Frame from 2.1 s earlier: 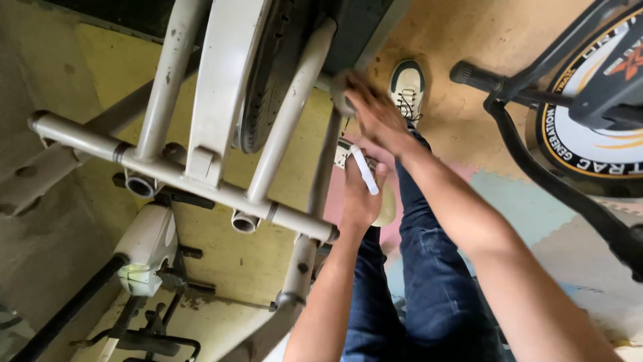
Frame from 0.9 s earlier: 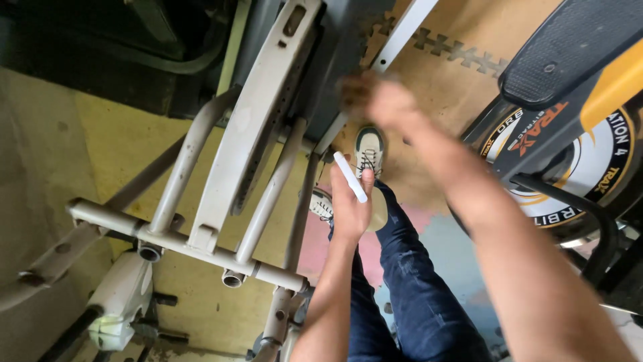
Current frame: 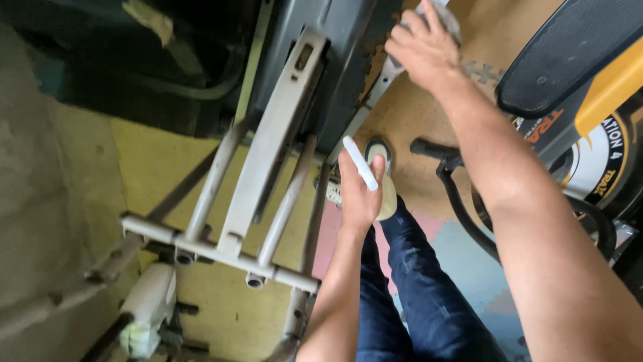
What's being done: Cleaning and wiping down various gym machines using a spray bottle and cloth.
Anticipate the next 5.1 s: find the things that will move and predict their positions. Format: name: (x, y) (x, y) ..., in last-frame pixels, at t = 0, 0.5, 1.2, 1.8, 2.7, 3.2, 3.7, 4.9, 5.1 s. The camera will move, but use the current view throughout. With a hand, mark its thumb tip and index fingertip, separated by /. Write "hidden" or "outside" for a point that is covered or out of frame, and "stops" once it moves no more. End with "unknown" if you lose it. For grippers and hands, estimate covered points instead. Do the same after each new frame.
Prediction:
spray bottle with white trigger: (374, 184) (379, 182) (399, 180) (394, 180) (352, 233) (334, 253) (336, 251) (325, 260) (328, 257)
grey cleaning cloth: (440, 25) (440, 31) (435, 26) (386, 49) (373, 109) (358, 176) (341, 158) (318, 161) (322, 160)
left hand: (381, 158)/(355, 142) (386, 152)/(360, 136) (409, 149)/(375, 132) (403, 146)/(379, 131) (366, 202)/(357, 189) (350, 230)/(346, 214) (345, 226)/(340, 213) (321, 230)/(320, 232) (324, 230)/(321, 230)
right hand: (413, 57)/(397, 50) (408, 59)/(390, 50) (408, 59)/(391, 51) (382, 37)/outside (375, 113)/(391, 91) (354, 161)/(366, 142) (343, 177)/(350, 144) (316, 182)/(320, 157) (317, 183)/(312, 165)

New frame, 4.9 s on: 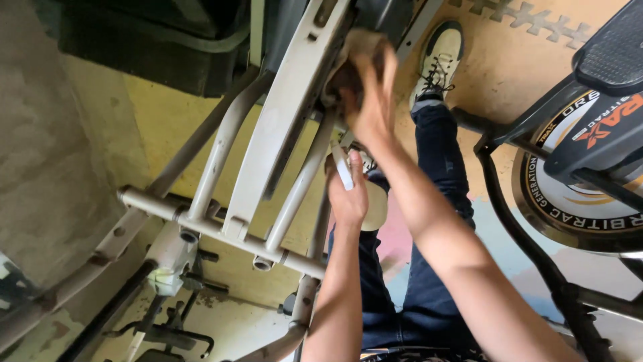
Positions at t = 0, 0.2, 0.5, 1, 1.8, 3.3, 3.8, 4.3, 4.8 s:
spray bottle with white trigger: (361, 190) (365, 187) (363, 189) (357, 181) (366, 145) (373, 159) (380, 158) (379, 166) (381, 164)
grey cleaning cloth: (354, 62) (358, 60) (357, 99) (347, 67) (405, 78) (376, 46) (383, 17) (363, 70) (376, 87)
left hand: (356, 152)/(355, 158) (360, 152)/(357, 155) (355, 156)/(347, 152) (351, 152)/(340, 149) (376, 109)/(356, 114) (383, 129)/(362, 120) (390, 126)/(372, 118) (393, 131)/(372, 120) (399, 123)/(379, 111)
right hand: (351, 93)/(357, 55) (353, 95)/(345, 66) (357, 105)/(351, 91) (349, 50)/(334, 57) (405, 81)/(401, 74) (388, 35)/(371, 28) (379, 14)/outside (380, 56)/(364, 57) (375, 102)/(361, 87)

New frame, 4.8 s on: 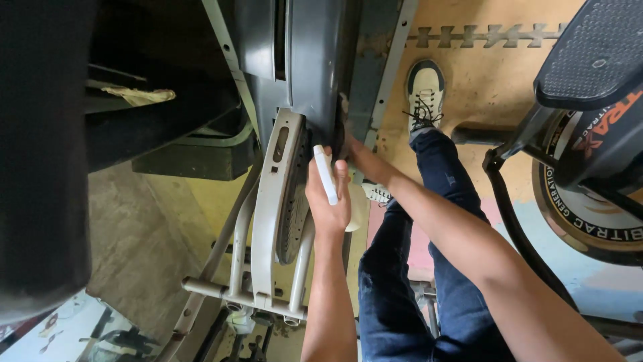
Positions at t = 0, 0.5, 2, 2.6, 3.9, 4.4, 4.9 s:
spray bottle with white trigger: (338, 196) (341, 189) (334, 136) (341, 49) (352, 33) (353, 29) (350, 28)
grey cleaning cloth: (344, 121) (340, 87) outside outside outside outside outside
left hand: (341, 159)/(330, 150) (344, 156)/(333, 145) (339, 87)/(336, 67) (344, 35)/outside (356, 11)/outside (362, 9)/outside (356, 7)/outside
right hand: (344, 135)/(332, 123) (343, 90)/(342, 69) outside outside outside outside outside

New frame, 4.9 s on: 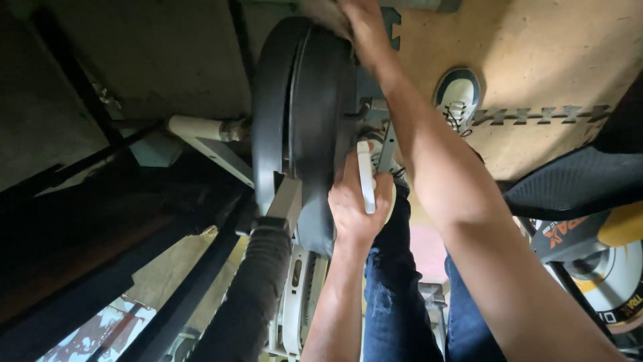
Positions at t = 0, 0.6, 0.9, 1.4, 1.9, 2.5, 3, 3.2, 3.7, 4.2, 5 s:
spray bottle with white trigger: (374, 191) (367, 197) (367, 200) (363, 216) (362, 222) (371, 231) (375, 216) (372, 211) (378, 215) (387, 225) (378, 197)
grey cleaning cloth: (327, 14) (338, 43) (346, 62) (355, 124) (351, 125) (348, 126) (351, 123) (346, 114) (348, 117) (349, 118) (344, 59)
left hand: (377, 173)/(366, 143) (373, 183)/(363, 150) (368, 189)/(359, 158) (363, 195)/(359, 172) (367, 202)/(362, 180) (379, 211)/(373, 193) (385, 202)/(380, 180) (382, 200)/(376, 177) (386, 205)/(381, 179) (392, 207)/(391, 188) (383, 181)/(374, 151)
right hand: (346, 4)/outside (353, 43)/(352, 11) (351, 70)/(344, 58) (349, 143)/(354, 104) (349, 148)/(352, 111) (355, 99)/(344, 96) (349, 114)/(350, 103) (354, 97)/(344, 96) (355, 110)/(345, 100) (356, 106)/(347, 121) (348, 57)/(350, 43)

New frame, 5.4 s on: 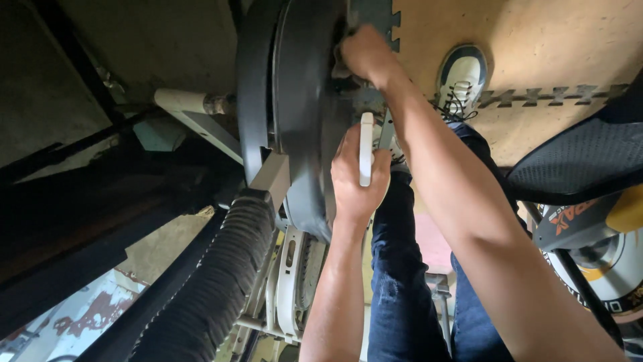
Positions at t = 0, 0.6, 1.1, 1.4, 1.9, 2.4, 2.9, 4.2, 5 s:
spray bottle with white trigger: (369, 163) (369, 174) (372, 209) (295, 347) outside outside outside outside outside
grey cleaning cloth: (343, 58) (344, 44) (349, 93) (317, 154) (45, 218) outside outside (79, 204) (99, 283)
left hand: (379, 150)/(372, 125) (377, 159)/(369, 133) (379, 194)/(370, 164) (308, 338)/(283, 297) outside outside (62, 351)/outside outside outside
right hand: (352, 48)/(354, 53) (346, 49)/(355, 30) (362, 88)/(360, 60) (349, 144)/(327, 91) (17, 231)/(33, 182) outside outside (44, 218)/(72, 181) (69, 285)/(82, 269)

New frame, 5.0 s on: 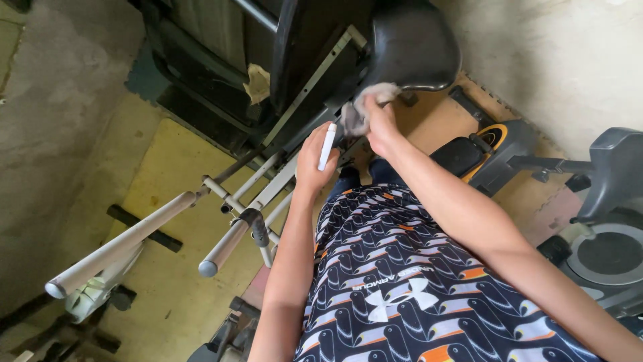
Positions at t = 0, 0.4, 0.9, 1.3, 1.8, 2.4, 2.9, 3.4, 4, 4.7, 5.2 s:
spray bottle with white trigger: (325, 154) (322, 154) (321, 159) (325, 155) (349, 152) (358, 153) (355, 164) (348, 162) (339, 171) (326, 171) (328, 176)
grey cleaning cloth: (366, 106) (368, 98) (368, 68) (389, 100) (343, 68) (354, 66) (419, 88) (411, 81) (409, 97) (396, 107) (400, 112)
left hand: (333, 153)/(330, 123) (329, 153)/(327, 126) (328, 160)/(327, 131) (337, 143)/(326, 119) (351, 142)/(336, 113) (359, 138)/(356, 114) (352, 147)/(349, 124) (350, 142)/(348, 133) (343, 147)/(336, 127) (326, 152)/(325, 135) (329, 156)/(327, 144)
right hand: (376, 95)/(367, 93) (372, 128)/(354, 107) (346, 98)/(359, 93) (381, 136)/(367, 108) (336, 98)/(331, 78) (358, 67)/(359, 54) (412, 92)/(423, 78) (404, 80)/(411, 78) (399, 90)/(405, 89) (385, 96)/(391, 100) (387, 100)/(395, 101)

